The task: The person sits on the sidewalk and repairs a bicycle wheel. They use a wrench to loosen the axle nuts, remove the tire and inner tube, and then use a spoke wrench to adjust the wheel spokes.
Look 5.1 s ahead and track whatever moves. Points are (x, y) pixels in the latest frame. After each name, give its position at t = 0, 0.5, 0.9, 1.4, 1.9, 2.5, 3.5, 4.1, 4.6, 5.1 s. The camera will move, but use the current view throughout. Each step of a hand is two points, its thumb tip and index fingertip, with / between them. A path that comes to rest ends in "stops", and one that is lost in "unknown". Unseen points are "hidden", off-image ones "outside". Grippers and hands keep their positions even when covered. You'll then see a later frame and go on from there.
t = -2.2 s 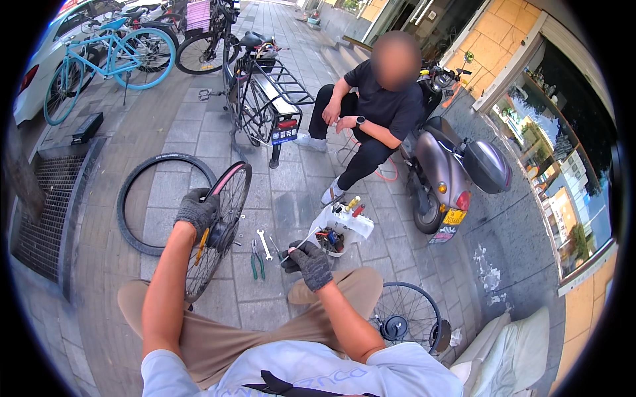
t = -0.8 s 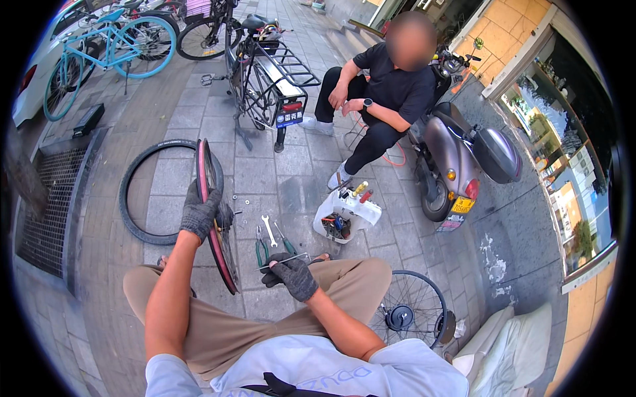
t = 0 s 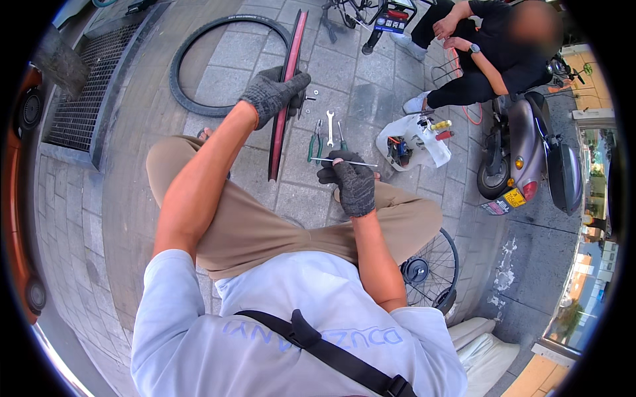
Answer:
black spoked bicycle wheel with hub motor: (288, 97) (283, 105) (287, 102) (291, 132) (289, 104) (287, 115) (292, 120) (288, 126) stops
red rim tape: (284, 97) (295, 106) (303, 100) (311, 130) (301, 104) (322, 118) (302, 123) stops
silver L-shaped hex key: (343, 162) (356, 157) (324, 162) hidden hidden hidden (368, 114) (343, 172) (337, 178) (337, 175)
left hand: (311, 81)/(303, 91) (294, 41)/(293, 52) (295, 41)/(302, 43) (290, 50)/(287, 52) (313, 116)/(299, 95) (308, 48)/(300, 53) (312, 88)/(302, 94) (307, 74)/(298, 83) stops
right hand: (339, 163)/(332, 158) (334, 147)/(328, 140) (316, 150)/(303, 151) (316, 86)/(299, 93) (315, 69)/(303, 70) (352, 116)/(338, 111) (347, 100)/(337, 98) (326, 162)/(324, 153) (321, 164)/(319, 153) (319, 162)/(317, 153)

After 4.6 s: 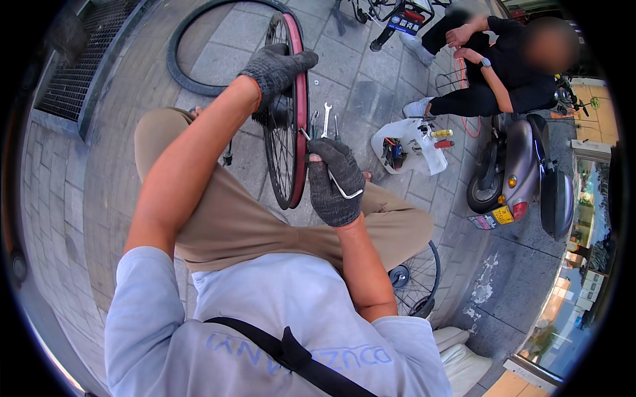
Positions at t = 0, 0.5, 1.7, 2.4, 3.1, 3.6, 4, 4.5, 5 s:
black spoked bicycle wheel with hub motor: (284, 110) (285, 111) (284, 112) (292, 104) (298, 108) (300, 113) (302, 111) (293, 117) (286, 117)
red rim tape: (301, 110) (297, 112) (302, 109) (302, 98) (307, 98) (310, 101) (310, 101) (295, 118) (291, 121)
silver L-shaped hex key: (333, 176) (333, 172) (333, 153) (317, 160) (312, 156) (298, 161) (300, 169) (333, 155) (329, 143)
left hand: (316, 57)/(303, 66) (314, 57)/(302, 65) (325, 61)/(307, 65) (302, 87)/(296, 81) (287, 141)/(286, 117) (284, 145)/(284, 124) (283, 147)/(277, 135) (281, 142)/(275, 145) (278, 140)/(278, 144)
right hand: (317, 158)/(316, 146) (315, 155)/(314, 146) (328, 150)/(319, 141) (300, 146)/(297, 134) (296, 145)/(294, 134) (290, 154)/(291, 142) (292, 156)/(291, 143) (320, 148)/(312, 142) (324, 141)/(314, 133)

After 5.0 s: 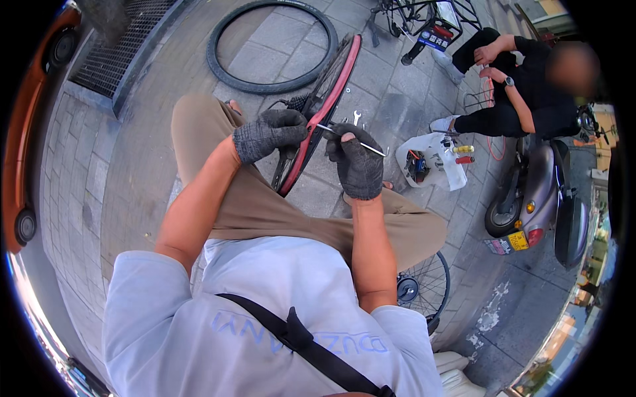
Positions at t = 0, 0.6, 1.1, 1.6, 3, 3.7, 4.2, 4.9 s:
black spoked bicycle wheel with hub motor: (315, 112) (300, 109) (297, 110) (306, 116) (338, 117) (357, 122) (385, 118) (379, 116)
red rim tape: (319, 116) (311, 107) (311, 103) (326, 107) (236, 101) (146, 108) (142, 122) (139, 133)
silver L-shaped hex key: (352, 140) (342, 117) (338, 78) (359, 44) hidden hidden hidden hidden
left hand: (305, 132)/(305, 136) (304, 126)/(315, 120) (300, 125)/(309, 121) (317, 145)/(313, 153) (175, 43)/(183, 42) unknown
right hand: (347, 138)/(339, 130) (321, 114)/(312, 105) (316, 81)/(307, 75) (336, 40)/(333, 37) (378, 88)/(380, 92) (410, 87)/(408, 97) (423, 84)/(421, 93) (419, 81)/(418, 87)

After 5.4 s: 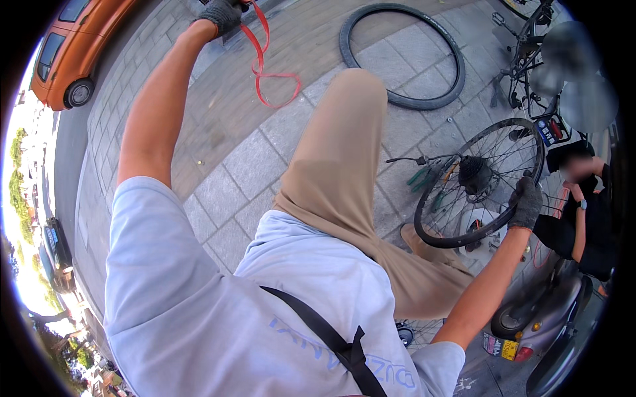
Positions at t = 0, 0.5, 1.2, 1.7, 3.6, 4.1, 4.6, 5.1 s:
black spoked bicycle wheel with hub motor: (479, 180) (487, 189) (492, 191) (502, 183) (495, 191) (491, 186) (487, 180) (491, 183)
red rim tape: (266, 62) (356, 83) stops
left hand: (243, 8)/(244, 8) (339, 7)/outside (408, 165)/(414, 151) (457, 136)/(460, 125) (436, 164)/(431, 171) (436, 163)/(429, 175) (442, 179)/(429, 187) (434, 175)/(424, 186)
right hand: (527, 173)/(524, 174) (520, 181)/(517, 184) (512, 184)/(513, 182) (534, 182)/(526, 186) (532, 180)/(530, 187) (527, 169)/(523, 170) (527, 170)/(524, 170) (520, 172)/(516, 178)

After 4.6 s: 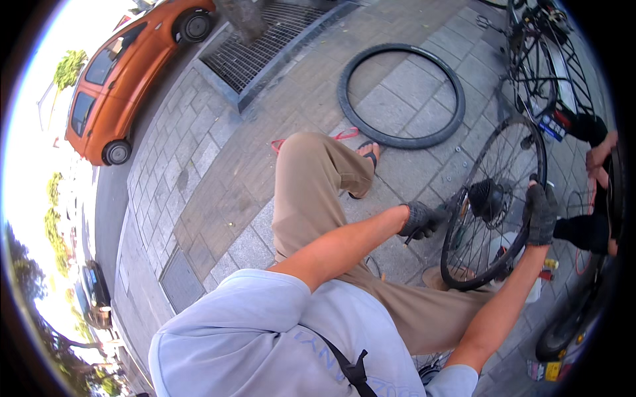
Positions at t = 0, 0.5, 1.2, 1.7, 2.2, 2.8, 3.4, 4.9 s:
black spoked bicycle wheel with hub motor: (492, 201) (496, 204) (491, 212) (493, 212) (487, 213) (490, 216) (486, 249) (452, 226)
left hand: (447, 214)/(435, 225) (439, 212)/(431, 225) (427, 215)/(417, 232) (421, 221)/(418, 230) (416, 224)/(409, 235) (421, 220)/(418, 229) (441, 249)/(431, 259) (423, 244)/(429, 242)
right hand: (532, 175)/(530, 176) (523, 180)/(524, 188) (518, 180)/(520, 186) (520, 183)/(520, 181) (510, 183)/(513, 188) (516, 193)/(521, 195) (517, 243)/(516, 249) (410, 258)/(417, 258)

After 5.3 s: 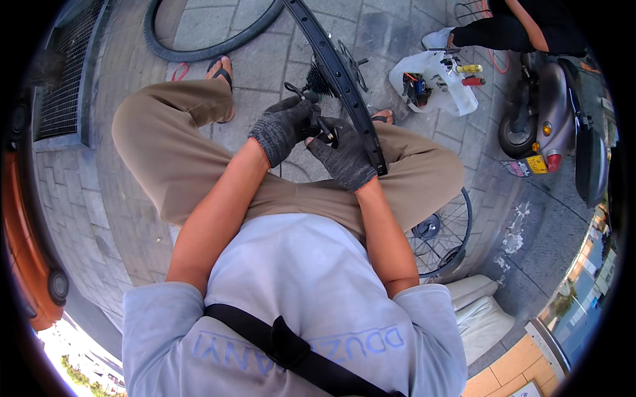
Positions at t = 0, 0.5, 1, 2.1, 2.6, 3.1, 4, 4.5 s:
black spoked bicycle wheel with hub motor: (336, 79) (323, 83) (327, 77) (327, 76) (340, 73) (323, 81) (346, 67) (360, 28)
silver L-shaped hex key: (330, 138) (326, 129) (328, 128) (337, 124) (345, 115) (338, 114) (326, 114) hidden
left hand: (306, 105)/(314, 101) (299, 100)/(306, 101) (292, 108)/(299, 129) (290, 120)/(301, 125) (294, 123)/(305, 120) (290, 116)/(305, 117) (342, 82)/(357, 32) outside
right hand: (311, 134)/(316, 128) (311, 133)/(318, 129) (313, 134)/(317, 132) (321, 125)/(326, 127) (324, 117)/(327, 133) (310, 124)/(309, 116) (308, 122)/(314, 115) (364, 116)/(369, 113)

